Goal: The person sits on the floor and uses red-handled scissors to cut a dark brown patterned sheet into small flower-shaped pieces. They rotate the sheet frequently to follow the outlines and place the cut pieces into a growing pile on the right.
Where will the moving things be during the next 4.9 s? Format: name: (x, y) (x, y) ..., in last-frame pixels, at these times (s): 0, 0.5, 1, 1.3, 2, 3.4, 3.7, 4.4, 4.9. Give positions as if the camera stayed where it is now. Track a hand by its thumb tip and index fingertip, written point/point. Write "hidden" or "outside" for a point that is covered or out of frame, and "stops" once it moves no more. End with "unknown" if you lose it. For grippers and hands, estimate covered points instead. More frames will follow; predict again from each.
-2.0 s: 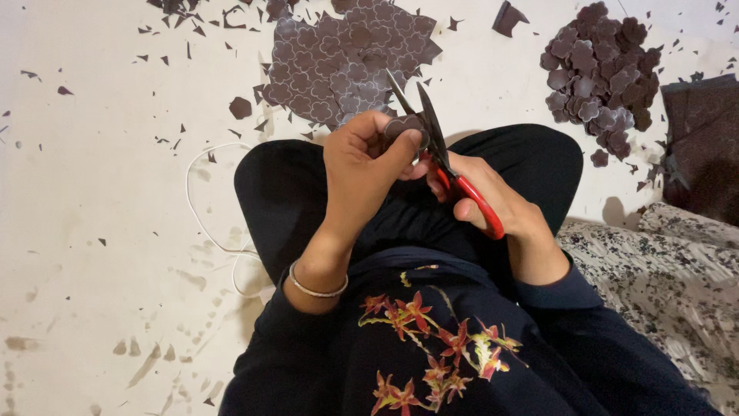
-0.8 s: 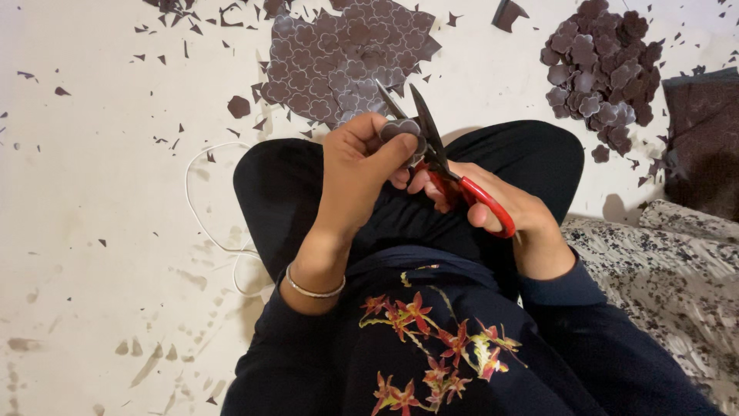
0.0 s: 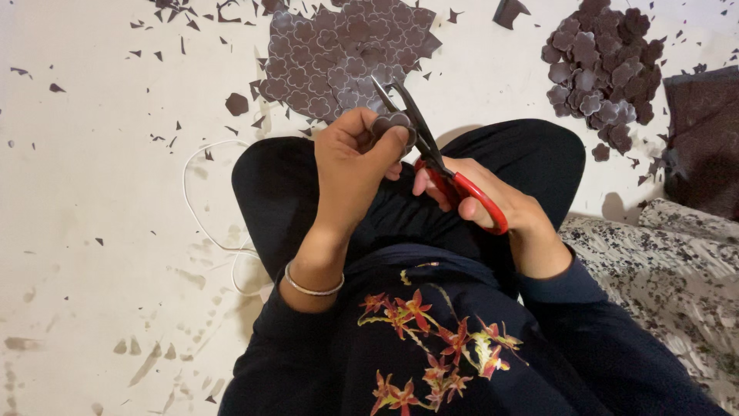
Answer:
red-handled scissors: (433, 158) (433, 157) (436, 157) (439, 160) (467, 127) (431, 166) (432, 166) (457, 133) (473, 117)
small brown flower-shaped piece: (395, 128) (396, 129) (395, 133) (392, 138) (417, 135) (391, 127) (391, 127) (424, 139) (426, 145)
left hand: (401, 131)/(393, 140) (403, 133)/(396, 140) (404, 137)/(396, 143) (400, 144)/(394, 144) (427, 138)/(427, 132) (403, 129)/(396, 135) (402, 130)/(397, 133) (414, 143)/(421, 137) (414, 150)/(423, 136)
right hand: (479, 210)/(422, 194) (482, 211)/(437, 197) (493, 207)/(445, 197) (497, 207)/(455, 196) (431, 161)/(436, 155) (455, 216)/(404, 174) (458, 214)/(410, 188) (432, 171)/(431, 155) (444, 145)/(448, 139)

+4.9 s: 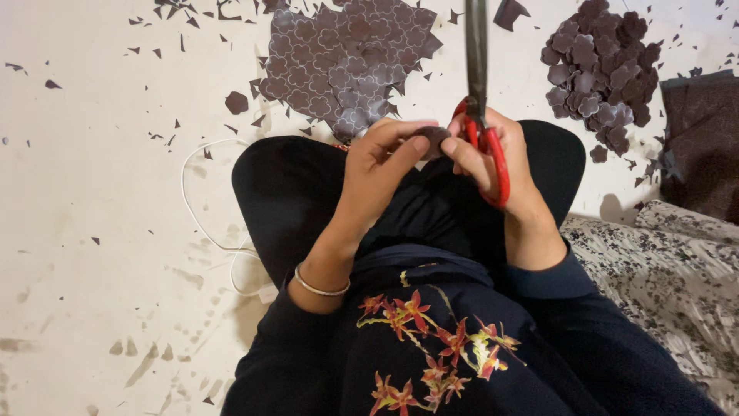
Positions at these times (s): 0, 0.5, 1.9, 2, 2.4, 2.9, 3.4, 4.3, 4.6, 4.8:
red-handled scissors: (477, 112) (468, 116) (502, 98) (511, 92) (518, 86) (511, 89) (508, 85) (470, 107) (502, 117) (519, 123)
brown flower-patterned sheet: (359, 96) (359, 96) (359, 96) (359, 96) (359, 96) (359, 96) (369, 79) hidden (414, 120) (414, 131)
left hand: (418, 146)/(426, 132) (413, 137)/(419, 125) (353, 26)/(342, 1) (386, 77)/(391, 72) (410, 182)/(425, 177) (415, 177)/(420, 177) (366, 110)/(343, 79) (393, 143)/(359, 88) (401, 179)/(411, 151) (395, 164)/(414, 169)
right hand: (448, 141)/(452, 135) (437, 150)/(442, 139) (483, 114)/(473, 124) (493, 103)/(480, 115) (504, 90)/(488, 104) (497, 91)/(483, 106) (492, 94)/(480, 107) (447, 124)/(449, 134) (449, 141)/(462, 139) (459, 149)/(474, 144)

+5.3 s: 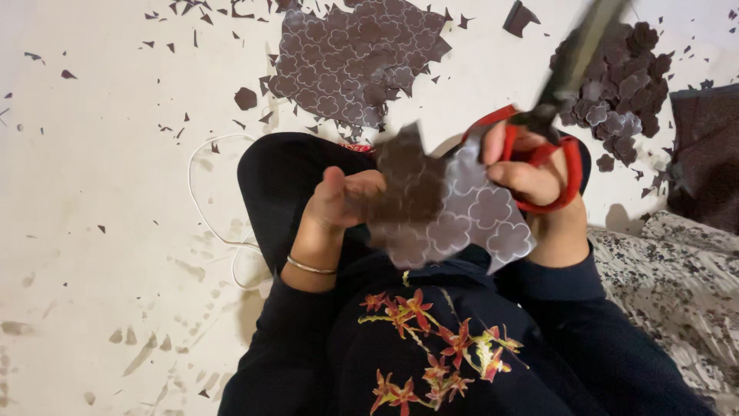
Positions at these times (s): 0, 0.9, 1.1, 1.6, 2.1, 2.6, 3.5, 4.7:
red-handled scissors: (540, 119) (479, 138) (458, 150) (449, 152) stops
brown flower-patterned sheet: (445, 206) hidden hidden (348, 76) (352, 72) (359, 86) (370, 103) (364, 102)
left hand: (333, 174)/(410, 182) (371, 132)/(371, 111) (373, 136)/(379, 116) (377, 148)/(381, 128) (377, 150)/(379, 130) (380, 155)/(380, 133) (384, 162)/(387, 144) (382, 159)/(383, 142)
right hand: (494, 172)/(493, 163) (475, 172)/(458, 157) (455, 185)/(440, 167) (454, 184)/(429, 161) (454, 187)/(421, 148) (452, 187)/(417, 154) (460, 187)/(424, 175) (462, 184)/(428, 184)

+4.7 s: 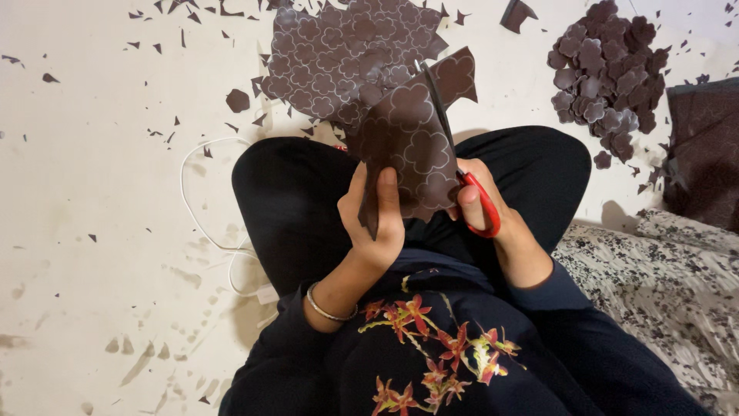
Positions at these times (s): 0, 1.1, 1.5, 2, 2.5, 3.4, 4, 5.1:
red-handled scissors: (455, 165) (467, 160) (449, 188) (440, 184) (440, 182) (444, 183) (448, 180) (449, 177)
brown flower-patterned sheet: (405, 146) (365, 102) (362, 85) (373, 90) (376, 91) (383, 91) (399, 93) (400, 93)
left hand: (390, 171)/(389, 152) (384, 149)/(359, 117) (392, 135)/(368, 106) (405, 137)/(390, 121) (405, 138)/(382, 112) (407, 140)/(367, 90) (415, 146)/(392, 102) (419, 150)/(402, 117)
right hand: (473, 196)/(434, 192) (480, 197)/(444, 185) (466, 230)/(425, 205) (462, 232)/(422, 208) (471, 231)/(444, 214) (473, 226)/(453, 218) (478, 224)/(448, 215) (481, 222)/(452, 220)

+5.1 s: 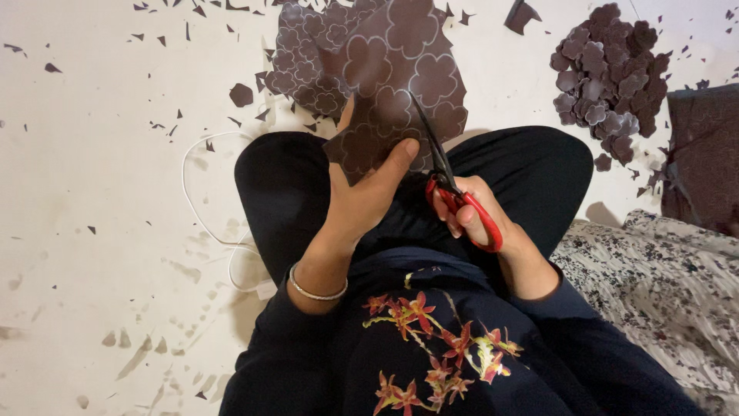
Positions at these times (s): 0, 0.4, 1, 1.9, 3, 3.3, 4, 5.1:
red-handled scissors: (443, 171) (446, 171) (448, 175) (447, 176) (449, 171) (450, 169) (450, 172) (471, 127)
brown flower-patterned sheet: (396, 87) (407, 93) (411, 100) (412, 102) (422, 102) (428, 107) (425, 124) (409, 148)
left hand: (413, 142)/(397, 110) (418, 150)/(405, 114) (425, 157)/(414, 131) (426, 165)/(416, 133) (428, 171)/(425, 132) (427, 176)/(428, 129) (423, 184)/(427, 138) (404, 189)/(413, 141)
right hand: (473, 214)/(446, 213) (479, 208)/(452, 215) (483, 208)/(443, 211) (480, 209)/(437, 210) (479, 205)/(433, 212) (488, 203)/(432, 213) (491, 201)/(436, 217) (438, 162)/(437, 158)

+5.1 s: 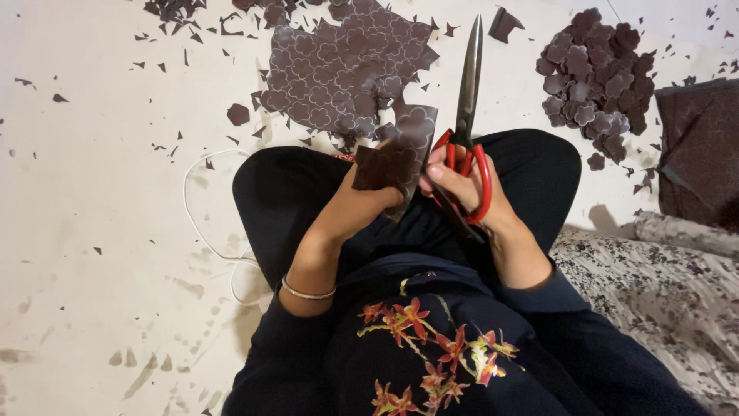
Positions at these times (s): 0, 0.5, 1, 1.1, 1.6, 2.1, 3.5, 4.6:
red-handled scissors: (463, 133) (500, 127) (507, 125) (510, 125) (544, 131) (469, 148) (432, 180) (433, 178)
brown flower-patterned sheet: (400, 156) (370, 110) (343, 98) stops
brown flower-patterned strip: (451, 206) (432, 159) (414, 178) (415, 182) (414, 157) (377, 138) stops
left hand: (401, 197)/(408, 149) (377, 179)/(359, 135) (400, 198)/(412, 172) (398, 203)/(415, 177) (408, 203)/(406, 121) (398, 147)/(383, 103) (410, 150)/(374, 101) (407, 147)/(369, 98)
right hand: (433, 168)/(432, 164) (445, 153)/(457, 146) (449, 153)/(461, 144) (452, 155)/(465, 147) (476, 140)/(494, 137) (460, 180)/(433, 167) (473, 235)/(426, 212) (476, 227)/(440, 213)

